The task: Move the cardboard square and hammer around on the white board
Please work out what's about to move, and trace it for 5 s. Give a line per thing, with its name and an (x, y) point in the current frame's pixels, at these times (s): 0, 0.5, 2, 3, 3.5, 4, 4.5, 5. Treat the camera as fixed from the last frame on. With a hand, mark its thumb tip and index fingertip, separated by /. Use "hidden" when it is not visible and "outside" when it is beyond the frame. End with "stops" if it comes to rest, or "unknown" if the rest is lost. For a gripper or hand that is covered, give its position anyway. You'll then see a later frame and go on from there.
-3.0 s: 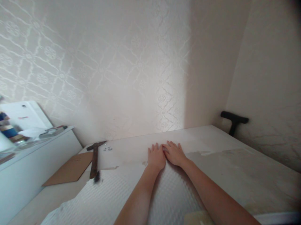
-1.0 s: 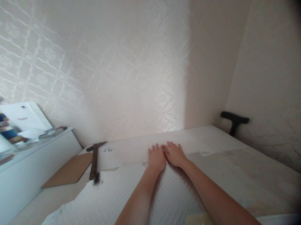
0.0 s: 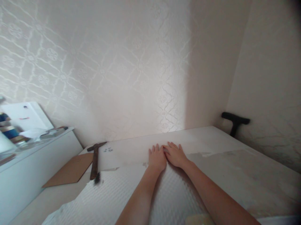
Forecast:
right hand: (165, 152)/(163, 146) (165, 152)/(163, 146) (165, 152)/(163, 146) (177, 137)/(170, 130) unknown

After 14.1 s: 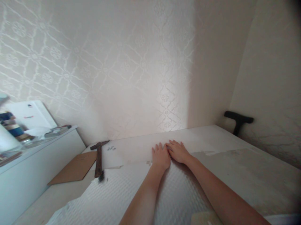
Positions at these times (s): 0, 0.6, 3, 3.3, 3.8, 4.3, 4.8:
brown cardboard square: (76, 167) (76, 167) hidden hidden (153, 147) (169, 149) (167, 150)

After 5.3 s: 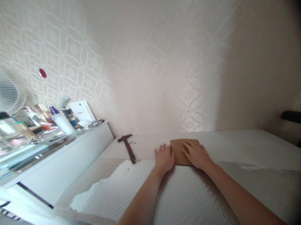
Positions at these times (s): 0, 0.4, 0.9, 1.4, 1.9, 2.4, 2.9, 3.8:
hammer with dark brown handle: (129, 148) (129, 148) (125, 148) (138, 144) (197, 144) (208, 146) (213, 149) (225, 156)
left hand: (173, 153)/(171, 147) (161, 146)/(160, 142) (129, 152)/(127, 151) (140, 150)/(140, 151) (202, 156)/(202, 153) (215, 155)/(210, 154) (221, 153)/(215, 156) (183, 166)/(180, 157)
right hand: (184, 150)/(184, 144) (182, 149)/(183, 146) (183, 149)/(182, 146) (178, 147)/(176, 144) (191, 144)/(194, 153) (202, 146)/(211, 155) (206, 146)/(217, 156) (218, 150)/(221, 150)

